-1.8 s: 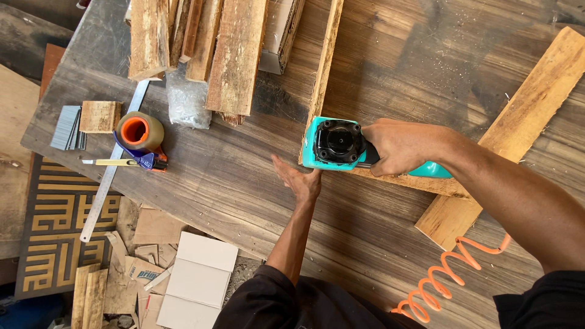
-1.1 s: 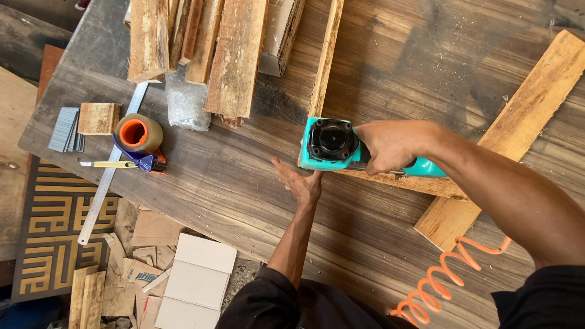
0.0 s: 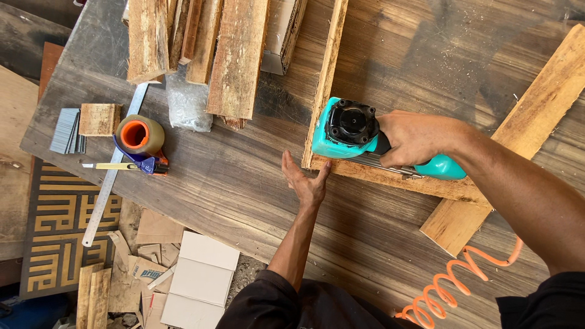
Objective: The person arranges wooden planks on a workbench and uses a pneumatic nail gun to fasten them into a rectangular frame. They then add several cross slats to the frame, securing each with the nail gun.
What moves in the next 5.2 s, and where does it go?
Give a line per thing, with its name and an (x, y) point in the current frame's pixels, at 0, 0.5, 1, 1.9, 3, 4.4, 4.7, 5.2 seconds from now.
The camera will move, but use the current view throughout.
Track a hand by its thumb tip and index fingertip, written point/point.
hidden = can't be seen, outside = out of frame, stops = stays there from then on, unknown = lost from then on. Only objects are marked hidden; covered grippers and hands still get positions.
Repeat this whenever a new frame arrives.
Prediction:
teal pneumatic nail gun: (373, 142) (371, 139) (380, 128) (375, 131) (498, 198) (551, 292) stops
rough speckled wooden plank: (398, 179) (397, 178) (398, 176) (396, 177) (390, 166) (403, 171) (403, 173) (393, 166)
long bark-edged wooden plank: (328, 69) (328, 69) (328, 69) (328, 69) (360, 42) (355, 48) stops
orange coiled air hose: (450, 283) (447, 282) (450, 284) (449, 282) outside outside stops
left hand: (330, 162)/(287, 150) (331, 163)/(285, 152) (330, 162)/(284, 150) (329, 162)/(284, 149) (364, 179)/(329, 158) (462, 256)/(472, 245) (463, 219)/(473, 203) (433, 201)/(458, 166)
right hand: (376, 161)/(382, 148) (377, 161)/(376, 146) (380, 153)/(384, 137) (373, 161)/(376, 146) (494, 225)/(519, 181) (481, 234)/(498, 221) (474, 203)/(478, 195) (470, 196)/(470, 196)

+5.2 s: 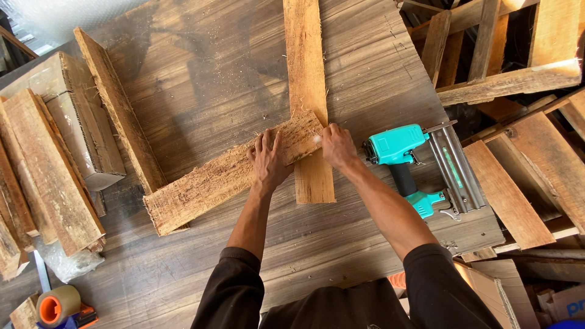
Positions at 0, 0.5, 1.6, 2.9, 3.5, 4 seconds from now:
rough speckled wooden plank: (235, 172) (227, 194) (217, 231) (224, 226) (230, 218) (229, 223)
left hand: (290, 169)/(279, 132) (283, 194)/(276, 158) (299, 214)/(282, 184) (330, 182)/(297, 180) (335, 181)/(300, 161) (337, 182)/(299, 163)
right hand: (322, 139)/(326, 138) (324, 164)/(326, 162) (402, 282)/(399, 266) (350, 187)/(353, 194) (357, 190)/(355, 187) (466, 122)/(518, 85)

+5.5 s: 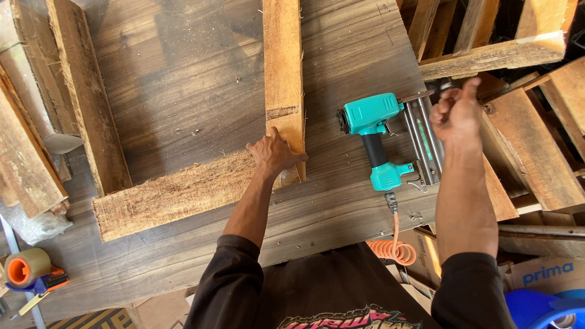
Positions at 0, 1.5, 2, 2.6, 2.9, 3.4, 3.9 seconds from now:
rough speckled wooden plank: (194, 191) (203, 192) (206, 194) (207, 193) stops
left hand: (310, 157)/(273, 134) (310, 170)/(287, 144) (305, 156)/(289, 136) (301, 144)/(292, 144) (302, 141)/(293, 146) (300, 141)/(292, 142) (301, 138)/(291, 138)
right hand: (480, 80)/(446, 95) (306, 155)/(302, 140) (307, 188)/(306, 157) (309, 186)/(308, 167) (311, 184)/(310, 171) stops

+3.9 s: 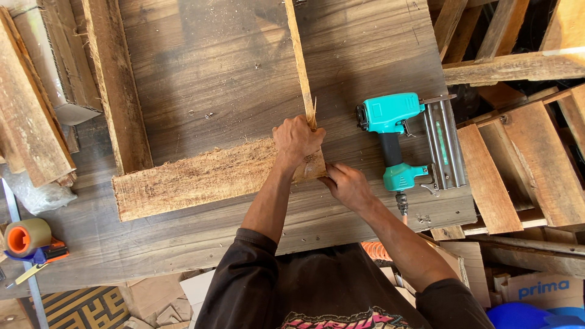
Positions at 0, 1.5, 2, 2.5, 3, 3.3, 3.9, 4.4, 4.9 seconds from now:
teal pneumatic nail gun: (404, 135) (404, 135) (404, 135) (404, 135) (403, 135) (404, 137) (420, 146) (345, 110) (348, 100)
long smooth notched wooden plank: (301, 64) (296, 65) (295, 65) (296, 65) (295, 47) (289, 34) (276, 40) (275, 39) (281, 33)
orange coiled air hose: (376, 250) (376, 250) (376, 250) (376, 250) (376, 250) (376, 250) (426, 270) (432, 227) (445, 213)
left hand: (318, 132)/(308, 132) (315, 129)/(304, 121) (316, 131)/(305, 124) (314, 130)/(304, 123) (324, 127)/(299, 108) (324, 125)/(299, 106) (287, 111)/(284, 101) (269, 118)/(273, 104) (268, 119)/(271, 105)
right hand: (321, 178)/(322, 170) (323, 178)/(327, 172) (324, 177)/(332, 181) (317, 185)/(328, 176) (370, 148)/(399, 126) (376, 154)/(397, 127) (428, 179)/(428, 165) (364, 125)/(372, 110) (372, 120)/(368, 111)

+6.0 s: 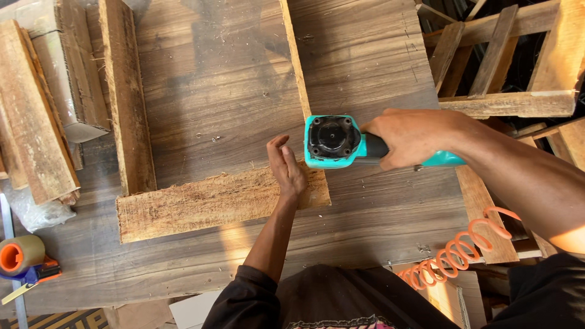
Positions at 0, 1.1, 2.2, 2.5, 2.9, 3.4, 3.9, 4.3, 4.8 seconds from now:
teal pneumatic nail gun: (364, 146) (363, 187) (374, 153) (360, 159) (358, 155) (352, 158) (351, 156) (360, 166) (369, 193)
left hand: (282, 149)/(287, 136) (308, 187)/(294, 161) stops
right hand: (383, 168)/(380, 156) (383, 206)/(387, 192) (389, 178)/(399, 163) (380, 181)/(387, 164) (374, 175)/(382, 160) (376, 172)/(384, 165) (376, 169)/(386, 163) (380, 182)/(389, 176) (386, 207)/(387, 197)

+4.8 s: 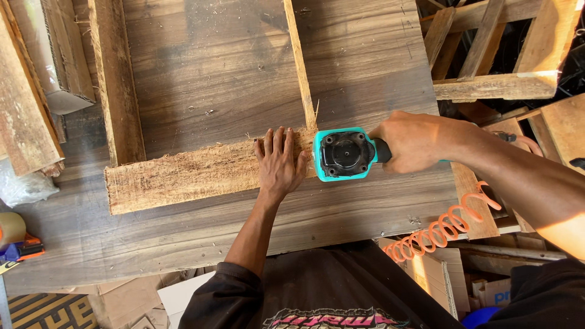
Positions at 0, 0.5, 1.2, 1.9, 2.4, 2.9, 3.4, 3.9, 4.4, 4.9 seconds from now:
teal pneumatic nail gun: (367, 153) (368, 156) (377, 139) (394, 130) (389, 143) stops
rough speckled wooden plank: (216, 172) (215, 171) (215, 172) (220, 168) (220, 170) (218, 171) (243, 133) (258, 95) (320, 42) outside
long bark-edged wooden plank: (115, 73) (115, 73) (115, 73) (115, 73) (115, 73) (115, 73) (90, 55) (85, 35) (161, 77) (202, 88)
long smooth notched wooden plank: (298, 55) (298, 55) (298, 55) (298, 55) (298, 55) (298, 55) (284, 20) outside outside outside
orange coiled air hose: (441, 230) (440, 232) (438, 233) (407, 250) (356, 255) (356, 255) (356, 255) (356, 255) (356, 255) hidden
left hand: (303, 153)/(290, 131) (302, 152)/(290, 130) (303, 152)/(290, 130) (314, 163)/(291, 127) (317, 164)/(291, 133) (260, 165)/(232, 141) (172, 155)/(152, 142) (200, 134)/(182, 118) (266, 143)/(260, 87) (265, 103)/(251, 93)
right hand: (383, 165)/(384, 158) (382, 171)/(384, 159) (388, 161)/(392, 145) (387, 142)/(374, 124) (343, 175)/(343, 142) (301, 184)/(293, 147) (225, 181)/(249, 145) (215, 142)/(272, 118) (289, 112)/(325, 81) (321, 104)/(331, 68)

